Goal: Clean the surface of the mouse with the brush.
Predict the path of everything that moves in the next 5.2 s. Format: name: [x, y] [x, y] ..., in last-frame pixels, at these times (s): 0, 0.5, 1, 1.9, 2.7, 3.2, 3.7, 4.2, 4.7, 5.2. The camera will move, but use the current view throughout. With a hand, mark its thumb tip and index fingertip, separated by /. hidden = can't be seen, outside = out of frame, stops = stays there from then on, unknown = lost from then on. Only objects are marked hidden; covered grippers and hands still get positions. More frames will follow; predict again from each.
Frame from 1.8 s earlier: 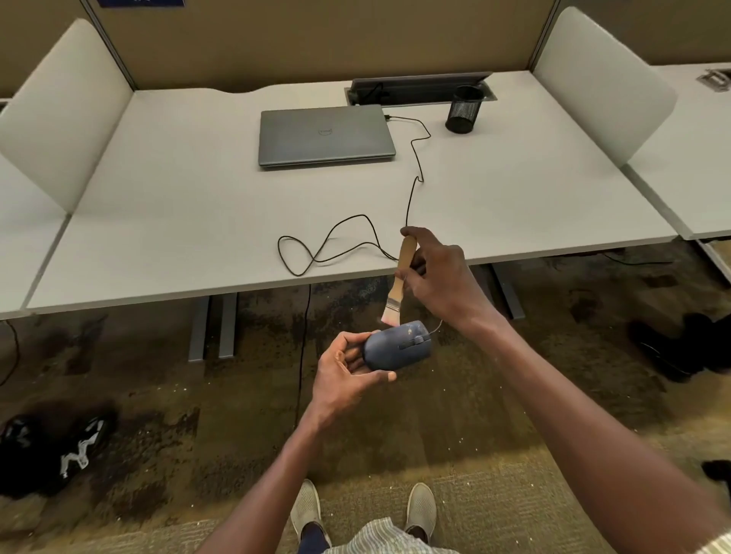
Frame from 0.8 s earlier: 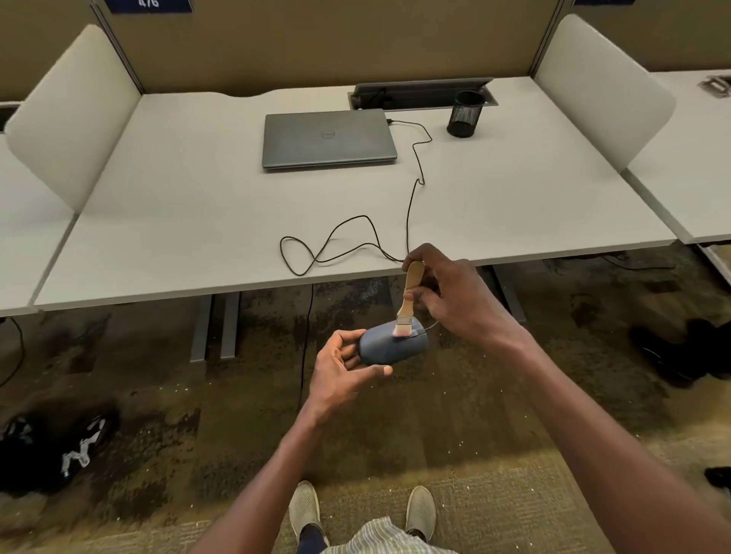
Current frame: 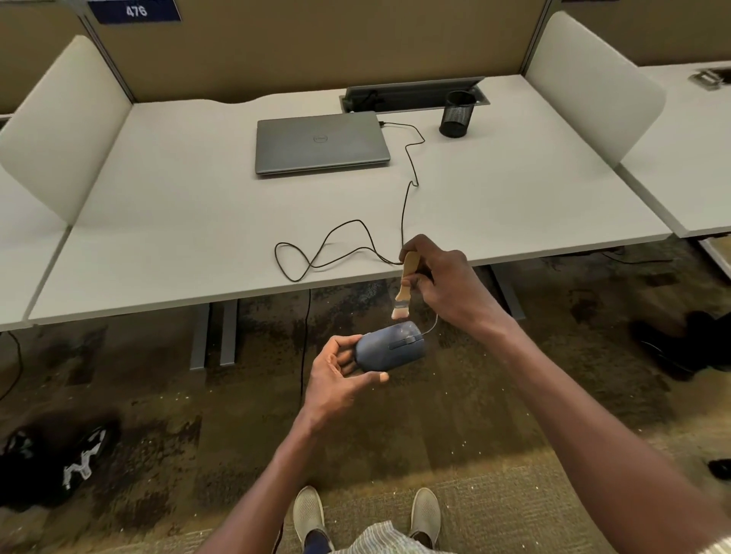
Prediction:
dark blue wired mouse: [389, 346] [385, 343] [385, 342] [389, 342] [391, 344] [391, 351] [387, 348] [378, 344] [379, 337] [374, 332]
small wooden-handled brush: [407, 286] [411, 294] [416, 288] [426, 287] [396, 278] [420, 295] [414, 280] [351, 308] [395, 341] [399, 324]
left hand: [383, 382]/[361, 342] [380, 377]/[357, 339] [381, 375]/[356, 336] [385, 377]/[361, 338] [383, 378]/[364, 339] [380, 385]/[363, 345] [378, 382]/[359, 341] [386, 368]/[363, 335] [380, 367]/[353, 331] [376, 362]/[347, 327]
right hand: [416, 273]/[405, 257] [418, 280]/[410, 260] [426, 276]/[419, 258] [438, 272]/[430, 253] [399, 259]/[413, 227] [431, 263]/[421, 259] [421, 258]/[417, 234] [355, 299]/[342, 289] [401, 327]/[392, 330] [406, 317]/[399, 305]

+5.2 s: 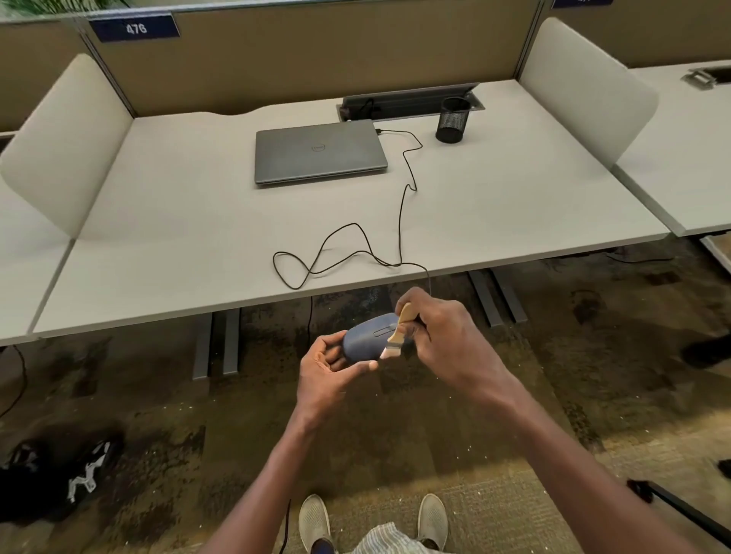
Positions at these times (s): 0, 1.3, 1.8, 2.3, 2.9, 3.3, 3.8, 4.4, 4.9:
small wooden-handled brush: [399, 330] [377, 295] [367, 298] [397, 286] [399, 291] [403, 286] [402, 294] [425, 298] [415, 307]
right hand: [405, 322]/[398, 311] [381, 284]/[374, 254] [368, 281]/[376, 251] [399, 272]/[406, 236] [417, 278]/[393, 268] [422, 276]/[403, 266] [425, 282]/[404, 277] [423, 289]/[431, 274] [431, 296]/[418, 295]

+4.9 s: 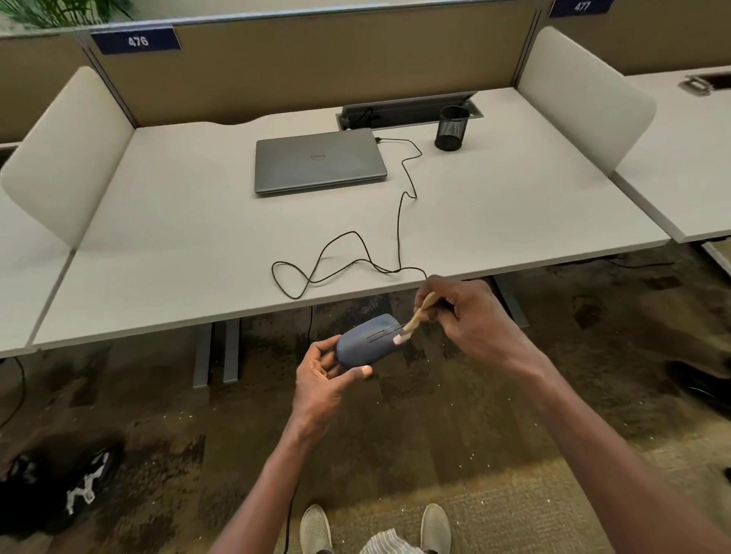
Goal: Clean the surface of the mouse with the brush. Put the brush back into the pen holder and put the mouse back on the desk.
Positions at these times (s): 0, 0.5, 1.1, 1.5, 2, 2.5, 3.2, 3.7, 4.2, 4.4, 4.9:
dark blue wired mouse: [370, 340] [368, 341] [376, 340] [369, 345] [364, 339] [362, 335] [360, 332] [406, 304] [451, 246] [452, 217] [442, 179]
small wooden-handled brush: [416, 319] [418, 309] [385, 289] [417, 282] [422, 297] [421, 285] [422, 350] [533, 330] [568, 231] [564, 191] [524, 120]
left hand: [370, 377]/[342, 341] [367, 378]/[340, 342] [373, 377]/[348, 339] [367, 384]/[341, 345] [362, 377]/[336, 339] [362, 375]/[335, 339] [362, 369]/[333, 333] [417, 335]/[376, 306] [476, 263]/[432, 256] [475, 227]/[436, 230] [460, 184]/[432, 192]
right hand: [432, 308]/[418, 307] [440, 307]/[421, 309] [397, 267]/[396, 255] [425, 263]/[430, 254] [430, 282]/[435, 265] [439, 289]/[433, 275] [433, 342]/[422, 342] [552, 334]/[540, 325] [577, 242]/[573, 225] [569, 199]/[569, 186] [537, 121]/[535, 107]

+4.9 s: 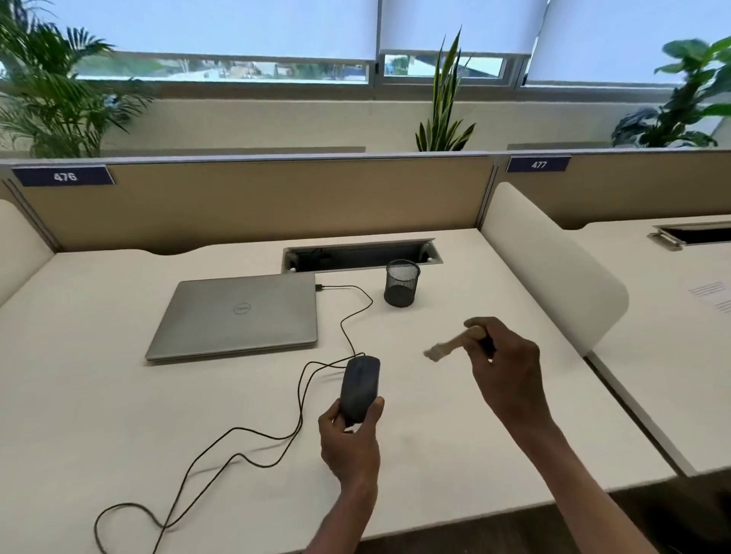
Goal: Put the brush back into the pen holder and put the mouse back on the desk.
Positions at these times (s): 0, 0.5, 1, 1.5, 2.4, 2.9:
dark blue wired mouse: [360, 388] [379, 361] [396, 349] [392, 354] [402, 357] [407, 366]
small wooden-handled brush: [455, 343] [428, 250] [408, 264] [401, 276] [407, 270] [407, 270]
left hand: [381, 402]/[347, 404] [397, 373]/[366, 375] [414, 360]/[385, 363] [411, 364]/[381, 368] [423, 374]/[390, 364] [423, 393]/[409, 390]
right hand: [474, 343]/[468, 328] [444, 241]/[440, 234] [420, 253]/[409, 249] [409, 258]/[403, 250] [409, 361]/[411, 350] [415, 373]/[417, 370]

